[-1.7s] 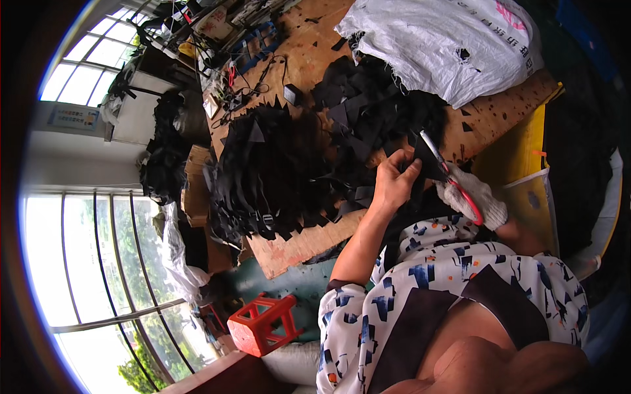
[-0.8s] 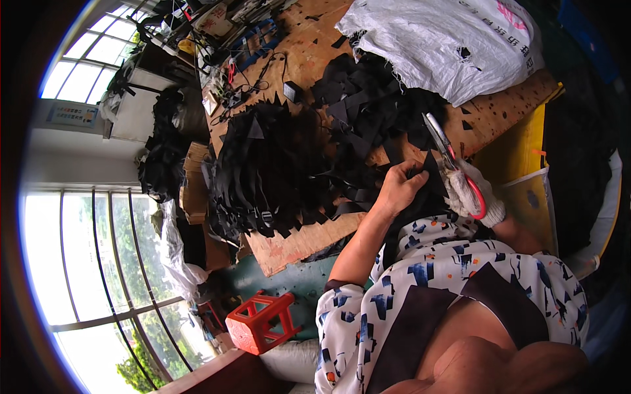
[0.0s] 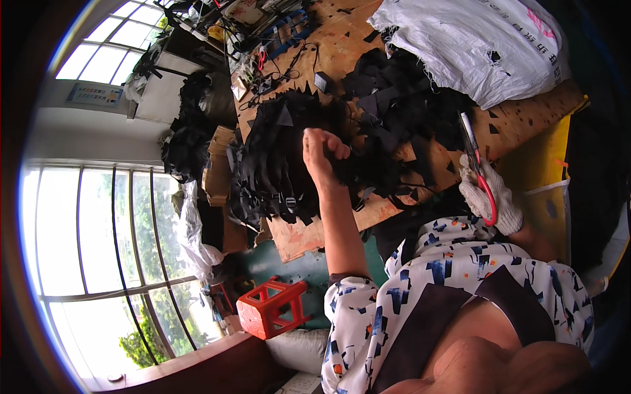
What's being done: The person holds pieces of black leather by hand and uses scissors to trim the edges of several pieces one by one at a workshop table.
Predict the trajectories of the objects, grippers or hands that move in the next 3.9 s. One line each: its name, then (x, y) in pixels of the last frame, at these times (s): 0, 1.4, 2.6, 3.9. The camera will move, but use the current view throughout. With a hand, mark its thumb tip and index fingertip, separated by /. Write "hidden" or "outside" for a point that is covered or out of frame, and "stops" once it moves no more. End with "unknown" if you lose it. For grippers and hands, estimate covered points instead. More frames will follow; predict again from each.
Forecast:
black leather piece with strap: hidden (453, 134) (469, 152) (440, 164)
left hand: (307, 127)/(323, 135) (446, 131)/(443, 140) (461, 146)/(460, 153) (434, 143)/(440, 152)
right hand: (467, 179)/(464, 166) (491, 149)/(478, 155) (489, 170)/(473, 171) (466, 185)/(468, 162)

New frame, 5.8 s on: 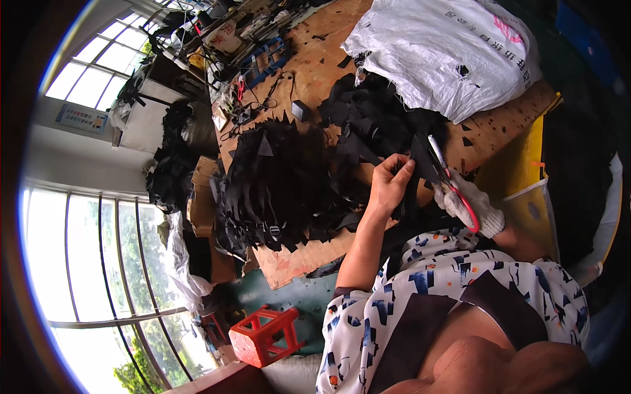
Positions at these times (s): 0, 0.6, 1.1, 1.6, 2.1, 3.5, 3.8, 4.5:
red-handled scissors: (451, 182) (451, 183) (451, 184) (458, 171) (469, 171) (451, 177) stops
black leather piece with strap: (423, 163) (429, 169) (430, 173) (433, 178) (310, 181) hidden hidden hidden
black leather piece with strap: hidden hidden hidden hidden hidden (414, 157) (425, 163) (430, 168)
left hand: (413, 160)/(412, 166) (420, 164)/(416, 169) (422, 172)/(419, 175) (428, 173)/(428, 175) (280, 159)/(291, 154) (404, 153)/(403, 158) (417, 157)/(413, 160) (420, 163)/(416, 168)
right hand: (454, 170)/(440, 173) (454, 184)/(439, 184) (453, 190)/(441, 181) (445, 190)/(441, 168) (450, 185)/(451, 164) (453, 161)/(441, 166) (440, 188)/(438, 179) (452, 179)/(437, 177)

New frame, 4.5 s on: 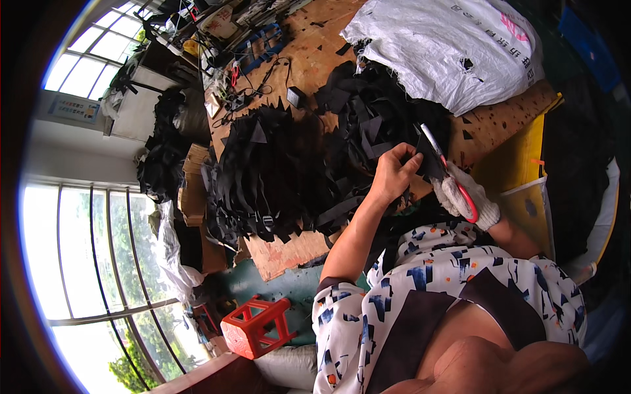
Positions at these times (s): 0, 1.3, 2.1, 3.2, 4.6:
red-handled scissors: (449, 170) (473, 155) (452, 159) (462, 166) (454, 175)
black leather piece with strap: (429, 160) (270, 25) (107, 162) hidden hidden
left hand: (419, 155)/(414, 159) outside (87, 122)/(93, 126) (355, 143)/(370, 136) (426, 152)/(420, 164)
right hand: (451, 172)/(435, 169) (480, 153)/(463, 155) (458, 155)/(442, 158) (464, 154)/(454, 170) (446, 189)/(444, 169)

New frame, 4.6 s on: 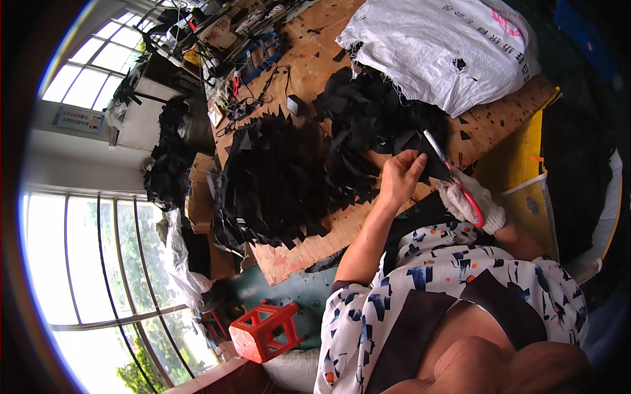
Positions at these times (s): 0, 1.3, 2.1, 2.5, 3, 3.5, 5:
red-handled scissors: (453, 176) (467, 162) (465, 165) (464, 169) (461, 166) (466, 167) (455, 172)
black leather piece with strap: (434, 164) (404, 133) hidden hidden hidden hidden hidden
left hand: (423, 154)/(418, 166) (402, 130)/(410, 128) (367, 116)/(375, 107) (398, 138)/(404, 129) (378, 128)/(370, 127) (374, 119)/(366, 104) (422, 147)/(418, 148)
right hand: (445, 190)/(443, 171) (472, 158)/(457, 164) (468, 157)/(457, 165) (466, 161)/(457, 172) (463, 158)/(456, 170) (469, 159)/(458, 170) (458, 160)/(441, 167)

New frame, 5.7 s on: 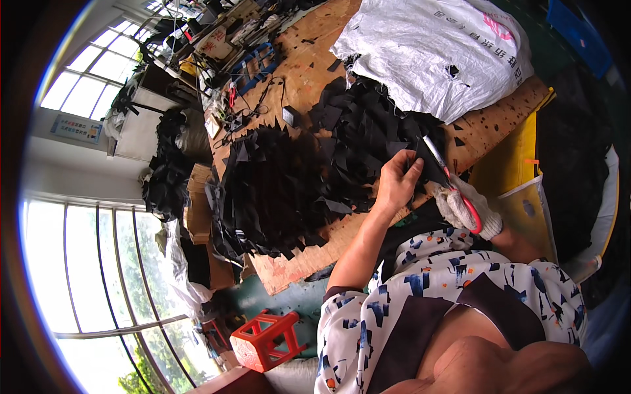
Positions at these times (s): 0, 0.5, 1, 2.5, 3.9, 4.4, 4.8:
red-handled scissors: (451, 181) (450, 180) (461, 170) (465, 170) (454, 182) (453, 180) (459, 170)
black leather piece with strap: (430, 164) (431, 169) (301, 154) hidden hidden hidden hidden
black leather piece with strap: hidden hidden hidden (352, 109) (435, 168) (435, 169) (430, 174)
left hand: (420, 160)/(418, 162) (423, 164)/(420, 166) (277, 138)/(289, 128) (344, 114)/(345, 102) (424, 162)/(425, 164) (427, 166)/(428, 169) (424, 170)/(425, 172)
right hand: (456, 175)/(438, 181) (457, 173)/(441, 180) (465, 164)/(452, 174) (468, 162)/(460, 172) (460, 179)/(443, 173) (458, 184)/(445, 174) (464, 166)/(447, 173)

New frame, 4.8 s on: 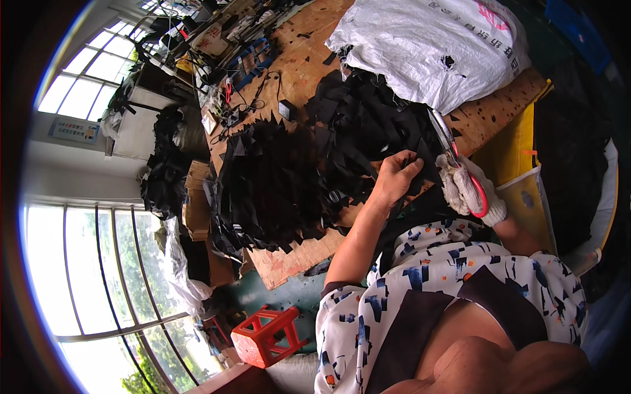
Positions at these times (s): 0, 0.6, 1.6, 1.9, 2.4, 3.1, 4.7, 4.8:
red-handled scissors: (457, 161) (462, 162) (452, 170) (455, 168) (461, 141) (459, 156) (447, 176) (443, 172)
black leather piece with strap: (428, 164) (329, 150) hidden hidden hidden hidden hidden hidden
black leather piece with strap: hidden hidden (329, 121) (321, 133) (418, 162) (425, 168) (430, 175) (423, 181)
left hand: (422, 160)/(423, 163) (289, 130)/(301, 123) (332, 120)/(319, 125) (330, 129)/(322, 125) (407, 171)/(416, 156) (420, 160)/(422, 161) (426, 168)/(430, 173) (424, 172)/(428, 174)
right hand: (462, 156)/(445, 164) (447, 177)/(444, 150) (441, 183)/(437, 161) (443, 179)/(440, 163) (454, 144)/(442, 137) (446, 160)/(442, 146) (452, 173)/(436, 183) (446, 182)/(438, 170)

